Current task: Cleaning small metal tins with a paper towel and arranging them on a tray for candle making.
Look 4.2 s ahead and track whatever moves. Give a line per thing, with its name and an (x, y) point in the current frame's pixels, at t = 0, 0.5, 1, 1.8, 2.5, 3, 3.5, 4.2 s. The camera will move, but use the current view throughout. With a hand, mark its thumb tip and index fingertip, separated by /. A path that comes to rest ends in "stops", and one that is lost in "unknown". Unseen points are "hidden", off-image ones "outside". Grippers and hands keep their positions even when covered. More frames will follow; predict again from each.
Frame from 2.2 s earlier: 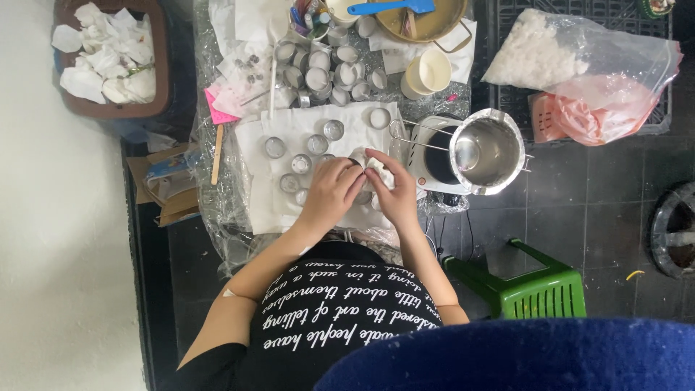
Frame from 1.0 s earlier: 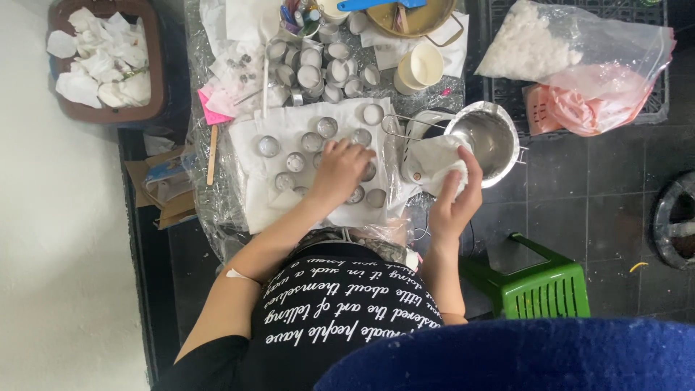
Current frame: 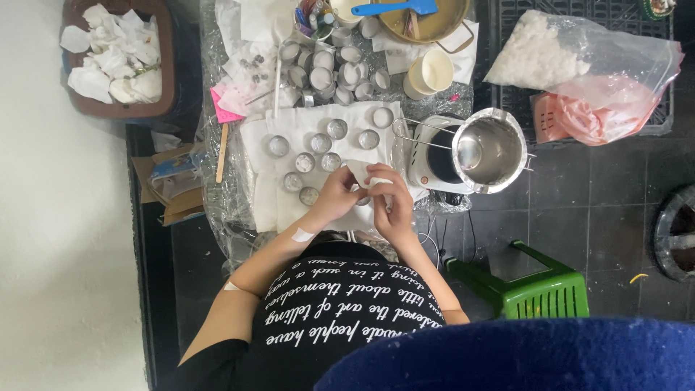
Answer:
white paper towel: (367, 174) (377, 189) (372, 194) (398, 181) (431, 175) (398, 167) (361, 158) (374, 183)
small round metal tin: (362, 187) (357, 175) (358, 183) (383, 191) (377, 163) stops
small round metal tin: (362, 198) hidden hidden hidden (359, 193) (363, 169) (355, 172) (366, 185)
left hand: (369, 191)/(370, 176) (352, 174)/(349, 165) (355, 183)/(348, 173) (373, 194)/(358, 190) (364, 200)/(358, 178) (358, 182)/(357, 149) (350, 176)/(358, 158) (364, 184)/(376, 175)
right hand: (373, 189)/(371, 188) (364, 188)/(366, 169) (367, 190)/(368, 170) (395, 176)/(397, 174) (467, 170)/(454, 169) (428, 174)/(420, 159) (363, 185)/(356, 173) (366, 194)/(395, 179)

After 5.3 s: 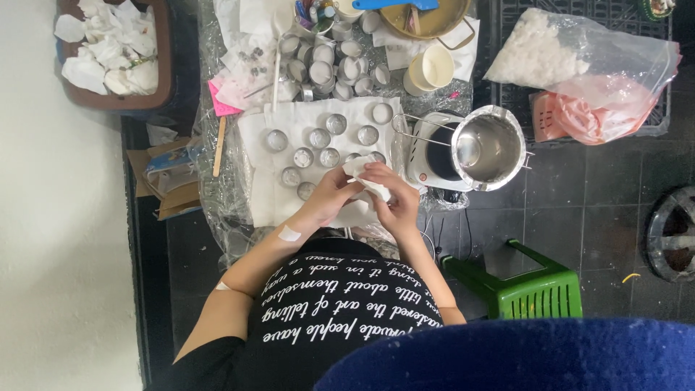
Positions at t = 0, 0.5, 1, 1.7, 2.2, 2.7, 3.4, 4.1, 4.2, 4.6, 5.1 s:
white paper towel: (369, 179) (452, 191) (460, 184) (390, 178) (373, 191) (385, 176) (403, 174) (359, 185) (362, 182) (379, 185) (421, 175)
small round metal tin: (353, 161) (353, 161) (355, 158) (380, 171) (362, 185) (369, 178) (366, 165) (359, 160) (358, 159) (354, 156) (346, 158)
left hand: (363, 182)/(370, 170) (370, 194)/(366, 172) (354, 171)/(357, 157) (372, 182)/(379, 176) (362, 192)/(371, 188) (368, 187)/(360, 182) (354, 178)/(362, 175) (340, 174)/(355, 165) (340, 170)/(357, 165) (351, 169)/(349, 173) (351, 174)/(349, 167)
right hand: (371, 189)/(367, 178) (455, 188)/(459, 180) (475, 195)/(482, 178) (382, 183)/(388, 153) (372, 194)/(362, 179) (374, 186)/(375, 159) (410, 172)/(404, 164) (360, 206)/(351, 174) (361, 201)/(352, 173) (377, 192)/(374, 164) (423, 174)/(421, 165)

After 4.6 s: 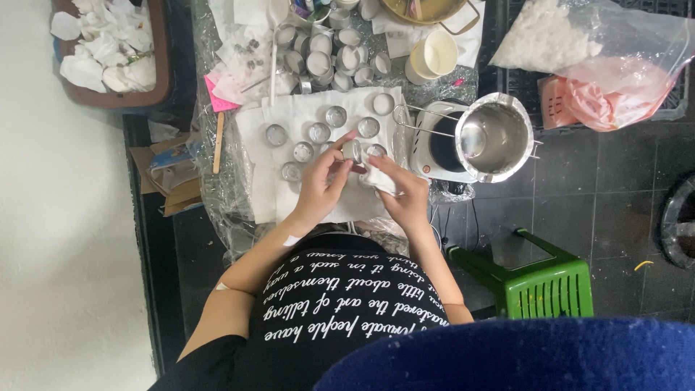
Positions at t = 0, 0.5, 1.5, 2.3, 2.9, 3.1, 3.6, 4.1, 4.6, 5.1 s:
white paper towel: (379, 178) (422, 167) (406, 161) (372, 184) (365, 176) (371, 171) (400, 172) (405, 174) (392, 171) (366, 183)
small round metal tin: (336, 116) (336, 116) (338, 120) (358, 172) (355, 169) (355, 161) (342, 125) stops
small round metal tin: (328, 150) (328, 150) (328, 150) (328, 150) (328, 150) (328, 150) (329, 150) (330, 150) (349, 150) (360, 178)
left hand: (350, 163)/(347, 168) (350, 168)/(348, 161) (347, 135)/(339, 130) (361, 183)/(365, 177) (349, 172)/(362, 171) (354, 176)/(358, 172) (349, 136)/(342, 135) (333, 164)/(330, 149) (335, 162)/(339, 151) (355, 186)/(364, 176)
right hand: (377, 185)/(373, 158) (424, 166)/(421, 156) (405, 168)/(404, 152) (365, 184)/(363, 166) (357, 189)/(359, 164) (360, 187)/(365, 167) (402, 163)/(405, 157) (421, 159)/(417, 154) (422, 164)/(416, 146) (366, 179)/(367, 159)

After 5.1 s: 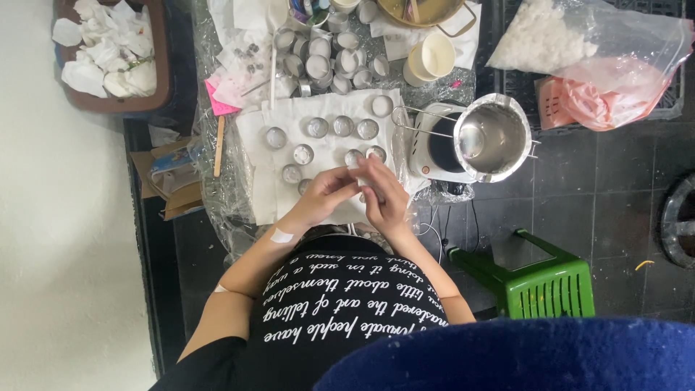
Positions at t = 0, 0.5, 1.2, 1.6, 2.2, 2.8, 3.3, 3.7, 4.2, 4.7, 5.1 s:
white paper towel: (367, 185) (377, 185) (400, 168) (371, 180) (374, 172) (412, 177) (402, 177) (391, 157) (352, 185) (355, 189) (358, 182)
small round metal tin: (361, 179) (365, 179) (371, 168) (363, 175) (361, 164) (339, 152) stops
small round metal tin: (317, 127) (317, 127) (317, 127) (317, 127) (317, 127) (317, 127) (326, 124) (363, 164) (358, 171) (355, 177) (352, 164)
left hand: (356, 188)/(365, 177) (361, 185)/(365, 182) (363, 183)/(367, 177) (359, 184)/(361, 182) (359, 176)/(358, 172) (336, 167)/(334, 151) (326, 140)/(319, 133) (349, 176)/(358, 165) (355, 197)/(359, 169) (355, 192)/(359, 186) (351, 190)/(365, 176)
right hand: (367, 180)/(368, 161) (363, 181)/(367, 168) (419, 165)/(421, 145) (367, 176)/(368, 158) (366, 178)/(369, 148) (412, 183)/(426, 145) (399, 173)/(419, 162) (405, 157)/(399, 158) (361, 191)/(367, 166) (364, 184)/(367, 176) (356, 199)/(367, 164)

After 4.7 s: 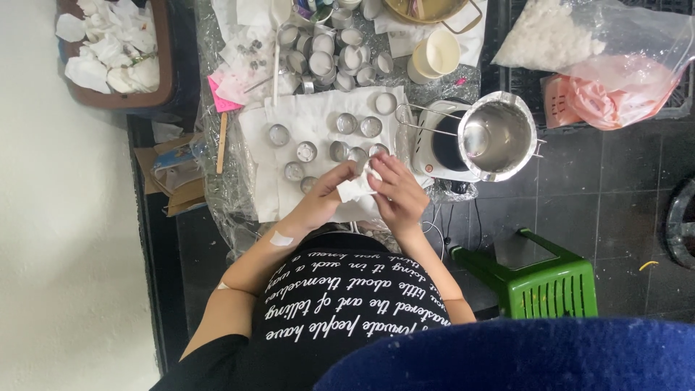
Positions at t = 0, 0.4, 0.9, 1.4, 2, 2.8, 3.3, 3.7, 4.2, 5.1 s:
white paper towel: (357, 186) (360, 179) (381, 166) (399, 164) (417, 171) (413, 172) (384, 198) (378, 175) (351, 175) (354, 181)
small round metal tin: (356, 174) (354, 163) (351, 149) (348, 136) (327, 120) stops
small round metal tin: (340, 177) (340, 177) (340, 177) (340, 177) (340, 177) (338, 173) (361, 174) (367, 177) hidden hidden
left hand: (357, 188)/(361, 182) (353, 187)/(367, 172) (370, 182)/(372, 175) (345, 151)/(341, 152) (340, 156)/(339, 148) (347, 186)/(343, 160) (353, 187)/(354, 156) (367, 193)/(370, 162) (355, 177)/(362, 164) (356, 190)/(361, 162)
right hand: (366, 180)/(369, 172) (358, 195)/(369, 161) (378, 177)/(389, 152) (426, 157)/(416, 146) (453, 162)/(430, 161) (452, 161)/(434, 159) (422, 185)/(409, 187) (382, 174)/(390, 165) (364, 184)/(359, 171) (360, 190)/(357, 172)

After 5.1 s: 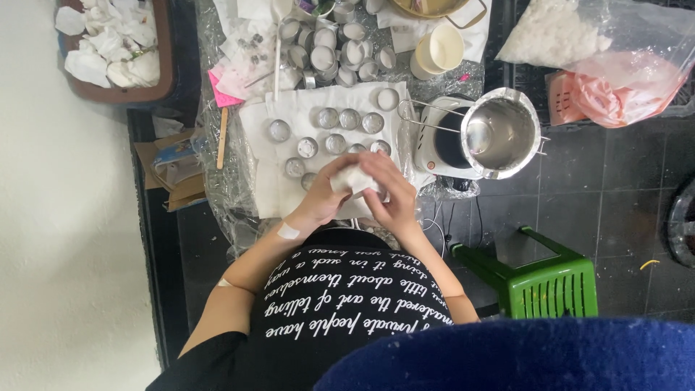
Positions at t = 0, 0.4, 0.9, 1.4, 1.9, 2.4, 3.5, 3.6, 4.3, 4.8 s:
white paper towel: (356, 180) (363, 172) (384, 170) (382, 192) (391, 190) (422, 153) (360, 155) (351, 170) (347, 174) (348, 160)
small round metal tin: hidden (348, 160) (360, 175) (357, 186) (356, 180) (343, 164) hidden hidden hidden hidden
small round metal tin: (307, 147) (307, 147) (307, 147) (307, 147) (307, 147) (311, 144) (345, 165) hidden hidden hidden
left hand: (357, 189)/(363, 160) (348, 170)/(342, 144) (345, 178)/(354, 171) (340, 181)/(353, 174) (347, 190)/(350, 185) (313, 153)/(312, 136) (350, 166)/(351, 156) (362, 177)/(356, 156) (353, 188)/(348, 157) (354, 178)/(351, 156)
right hand: (362, 189)/(360, 171) (372, 180)/(370, 162) (391, 167)/(388, 151) (373, 188)/(369, 176) (378, 183)/(369, 175) (414, 173)/(427, 144) (371, 180)/(370, 158) (366, 184)/(366, 171) (365, 187)/(359, 183) (361, 181)/(367, 147)

